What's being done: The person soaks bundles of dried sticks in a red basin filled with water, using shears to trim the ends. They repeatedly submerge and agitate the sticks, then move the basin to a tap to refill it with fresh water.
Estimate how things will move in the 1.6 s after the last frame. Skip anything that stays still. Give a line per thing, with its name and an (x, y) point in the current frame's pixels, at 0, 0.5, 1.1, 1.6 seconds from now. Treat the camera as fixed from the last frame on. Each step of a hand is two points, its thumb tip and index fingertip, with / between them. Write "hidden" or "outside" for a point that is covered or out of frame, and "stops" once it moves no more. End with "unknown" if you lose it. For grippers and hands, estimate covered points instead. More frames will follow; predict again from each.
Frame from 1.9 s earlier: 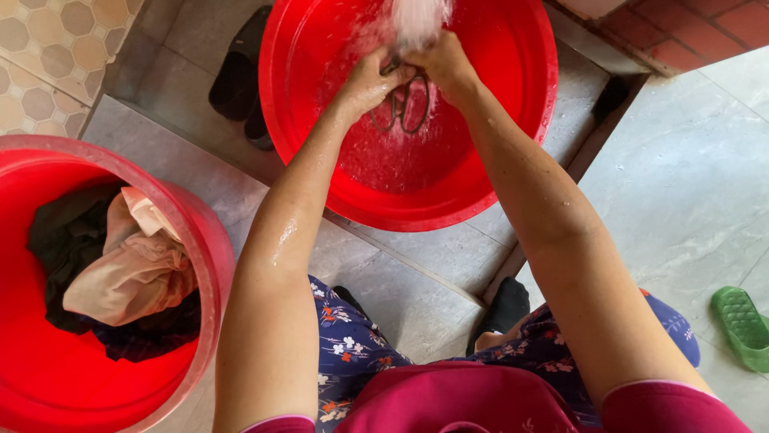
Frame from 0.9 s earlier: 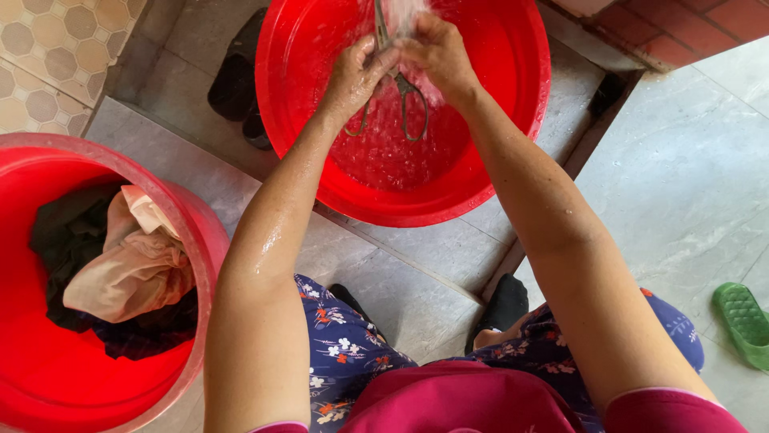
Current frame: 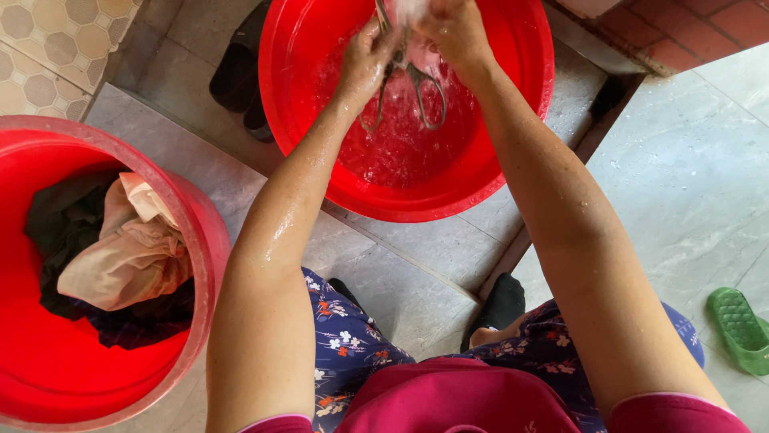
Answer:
metal shears: (400, 63) (395, 79) (365, 73) (400, 76)
left hand: (404, 30)/(402, 35) (397, 32)/(401, 37) (423, 22)/(424, 30) outside/(405, 13)
right hand: (416, 8)/(416, 16) outside/(412, 10) (295, 235)/(280, 216) (379, 54)/(380, 60)

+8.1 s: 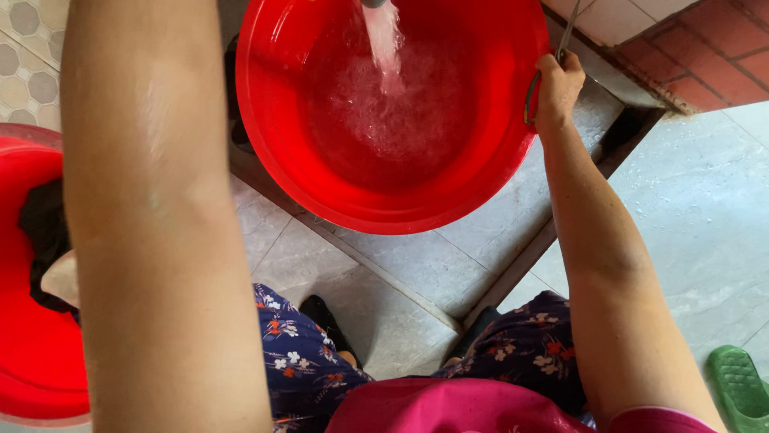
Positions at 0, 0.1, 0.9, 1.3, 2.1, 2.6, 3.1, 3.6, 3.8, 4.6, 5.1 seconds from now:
red basin with water: (392, 84) (391, 87) (388, 73) stops
right hand: (543, 60)/(544, 54) (543, 60)/(546, 56) (534, 66)/(546, 55) (531, 67)/(552, 55) (532, 68)/(557, 53) stops

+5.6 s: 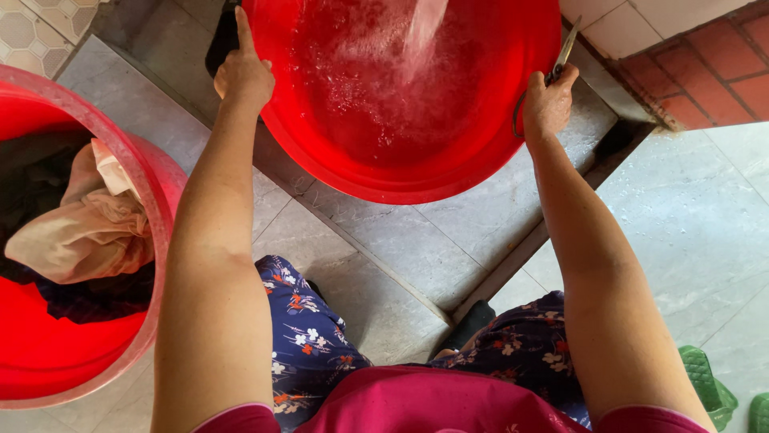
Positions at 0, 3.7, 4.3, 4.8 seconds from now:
red basin with water: (400, 60) (384, 67) (387, 63) (390, 57)
metal shears: (556, 72) (542, 80) (545, 78) (535, 71)
right hand: (539, 70)/(564, 60) (528, 80)/(553, 70) (528, 79)/(553, 68) (522, 66)/(548, 54)

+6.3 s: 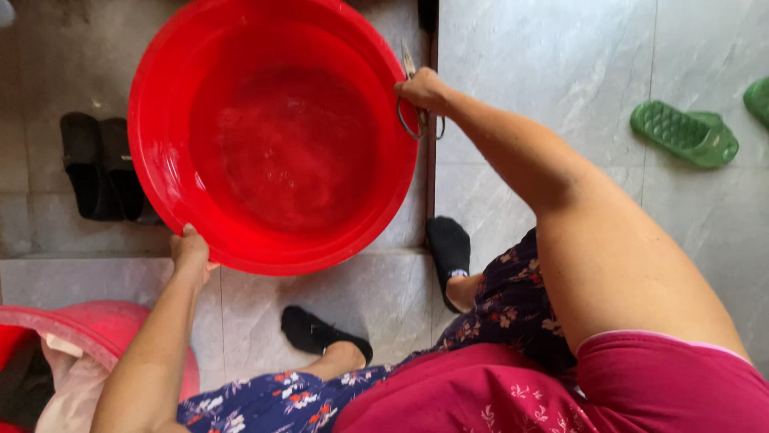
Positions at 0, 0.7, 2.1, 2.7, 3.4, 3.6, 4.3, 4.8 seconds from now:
red basin with water: (274, 135) (296, 150) (407, 128) (485, 101) (589, 21) outside outside outside
metal shears: (416, 96) (439, 151) (577, 122) (655, 108) (763, 48) outside outside (659, 161)
green slipper: (684, 133) (684, 133) (684, 133) (684, 133) (684, 133) (684, 133) (684, 133) (678, 167)
left hand: (187, 224)/(189, 229) (187, 226)/(188, 229) (279, 202)/(285, 210) (360, 165)/(363, 168) (443, 51)/(435, 64) (441, 10)/(431, 26) outside outside
right hand: (395, 88)/(406, 101) (422, 142)/(430, 156) (556, 114)/(556, 122) (630, 98)/(631, 108) (729, 44)/(726, 65) (738, 22)/(732, 43) outside/(738, 3) (635, 165)/(659, 149)

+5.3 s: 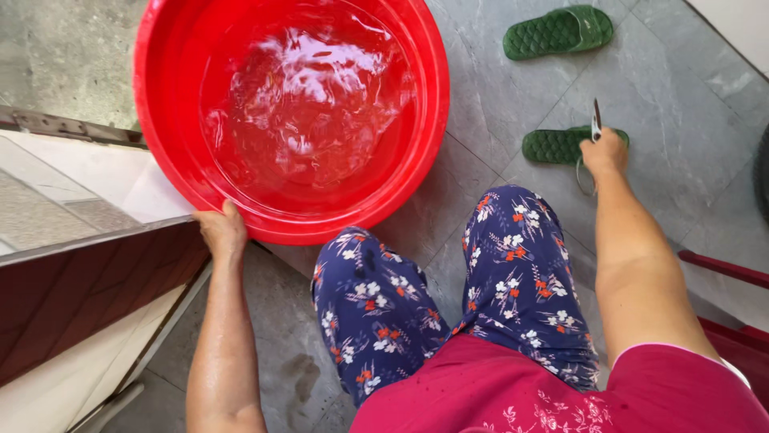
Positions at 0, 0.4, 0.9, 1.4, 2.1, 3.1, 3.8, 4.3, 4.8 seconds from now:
red basin with water: (292, 94) (310, 97) (307, 115) (308, 149) (310, 157) outside outside outside outside
metal shears: (595, 138) (557, 147) hidden hidden hidden hidden hidden hidden hidden
green slipper: (574, 146) (514, 51) (514, 51) (514, 51) (514, 51) (514, 51) (514, 51) hidden hidden
left hand: (229, 199)/(202, 207) (247, 204)/(221, 212) (247, 226)/(218, 234) (246, 250)/(212, 260) (226, 241)/(209, 265) (221, 109)/(217, 135) (188, 5)/(172, 32) outside/(204, 28) (166, 11)/(141, 3)
right hand: (580, 135)/(600, 124) (511, 74)/(514, 51) outside outside outside outside outside outside outside

